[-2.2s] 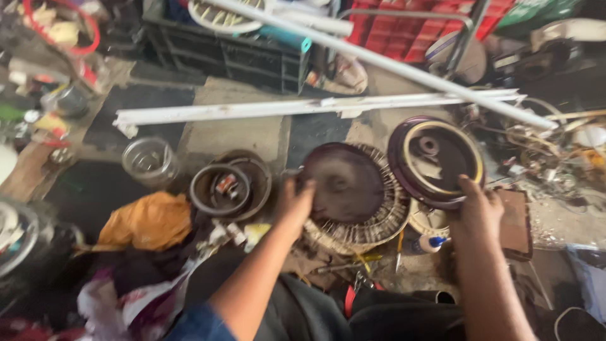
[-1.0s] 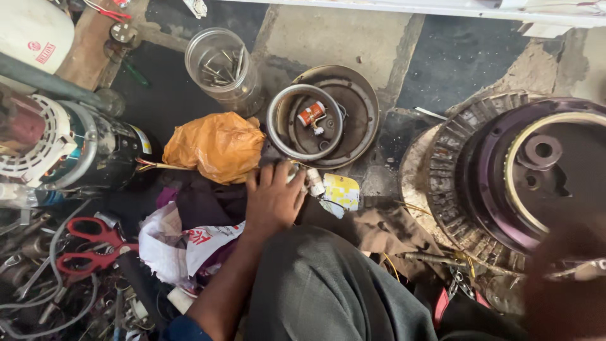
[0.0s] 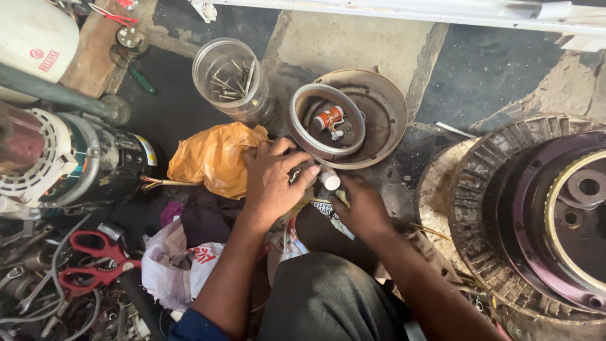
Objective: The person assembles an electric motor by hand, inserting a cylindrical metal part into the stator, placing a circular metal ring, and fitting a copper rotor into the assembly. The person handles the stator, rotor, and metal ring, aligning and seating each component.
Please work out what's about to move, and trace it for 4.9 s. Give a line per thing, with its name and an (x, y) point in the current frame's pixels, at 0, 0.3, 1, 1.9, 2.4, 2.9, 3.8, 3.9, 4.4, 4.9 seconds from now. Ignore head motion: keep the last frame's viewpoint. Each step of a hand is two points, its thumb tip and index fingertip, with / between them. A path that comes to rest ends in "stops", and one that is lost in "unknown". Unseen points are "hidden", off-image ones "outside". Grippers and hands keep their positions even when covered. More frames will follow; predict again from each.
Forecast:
purple domed motor cover with gold ring: (566, 223) (566, 223) (566, 223) (566, 223) (557, 189) (593, 213) (533, 85) (552, 106) (593, 145) (522, 93)
white capacitor with yellow wires: (303, 174) (302, 172) (301, 171) (375, 221) outside outside outside stops
small cylindrical metal hub: (587, 187) (587, 187) (587, 187) (587, 187) (587, 187) outside (550, 98) (575, 117) outside (591, 250)
left hand: (318, 171)/(310, 161) (318, 170)/(310, 160) (319, 169)/(311, 160) (350, 227)/(361, 202) (533, 163)/(510, 121) (580, 175)/(587, 131) (474, 83)/(451, 0) (495, 96)/(484, 8) (543, 141)/(559, 52) (484, 93)/(460, 15)
right hand: (335, 202)/(341, 178) (338, 194)/(342, 174) (352, 195)/(349, 191) (453, 254)/(408, 249) outside outside outside outside (557, 194)/(594, 160) (549, 243)/(594, 225)

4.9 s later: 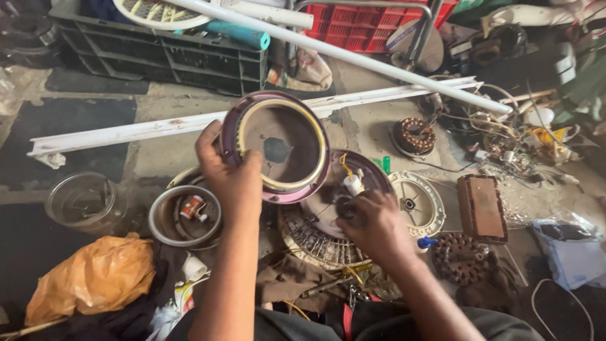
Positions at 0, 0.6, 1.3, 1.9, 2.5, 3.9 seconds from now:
purple domed motor cover with gold ring: (276, 147) (370, 178) (247, 121) (357, 149) (355, 173) (341, 191)
white capacitor with yellow wires: (353, 183) (361, 181) (371, 180) (351, 203) hidden hidden
small cylindrical metal hub: (347, 208) (342, 214) (336, 221) (336, 221) hidden hidden
left hand: (254, 152)/(221, 122) (387, 198)/(407, 186) (223, 137)/(178, 115) (347, 180)/(350, 158) (325, 203)/(307, 150) (305, 177)/(297, 167)
right hand: (342, 218)/(354, 198) (429, 163)/(408, 159) (362, 195)/(376, 173) (441, 154)/(396, 159) (410, 174)/(398, 165) (378, 186)/(382, 170)

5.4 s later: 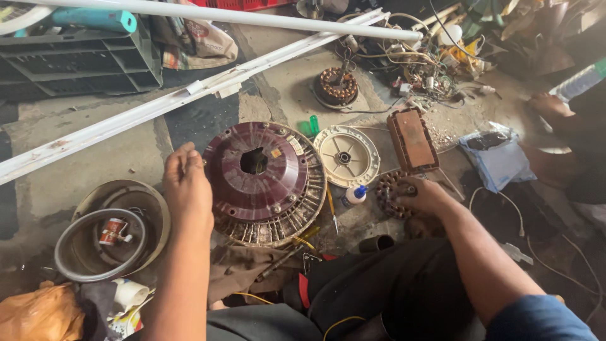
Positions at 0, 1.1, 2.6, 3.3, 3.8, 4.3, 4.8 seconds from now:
copper-wound stator with shaft: (400, 194) (193, 176) (233, 166) (233, 165) (233, 165) (225, 169) (225, 169)
left hand: (193, 154)/(192, 146) (195, 181)/(193, 171) (263, 203)/(214, 142) (261, 203)/(214, 140) (262, 203)/(212, 139) (267, 187)/(217, 134) (268, 149)/(258, 143)
right hand: (395, 198)/(397, 175) (248, 137)/(260, 133) (264, 202)/(288, 137) (262, 201)/(289, 137) (263, 202)/(292, 138) (266, 203)/(291, 138) (322, 200)/(339, 155)

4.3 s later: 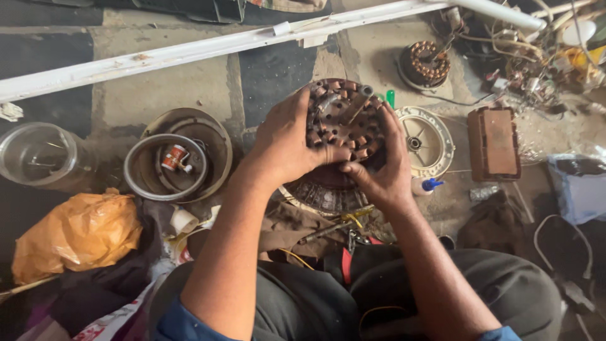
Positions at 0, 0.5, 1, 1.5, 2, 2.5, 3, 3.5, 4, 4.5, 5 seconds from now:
copper-wound stator with shaft: (343, 121) (347, 123) (280, 100) (290, 107) (321, 125) (324, 132) (299, 102) (276, 105) (275, 106) (279, 105) (280, 105)
left hand: (346, 154)/(308, 84) (361, 113)/(349, 105) (247, 88)/(269, 65) (227, 77)/(266, 72) (251, 79)/(290, 83) (253, 80)/(299, 90) (247, 78)/(294, 64) (237, 82)/(286, 51) (238, 79)/(284, 46) (246, 80)/(282, 50) (245, 80)/(279, 50)
right hand: (342, 170)/(385, 108) (396, 182)/(430, 139) (472, 202)/(488, 180) (448, 210)/(451, 197) (446, 211)/(451, 197) (444, 209)/(450, 198) (442, 209)/(448, 199) (444, 213)/(448, 200) (443, 210)/(451, 201) (443, 212)/(448, 203) (442, 213)/(446, 203)

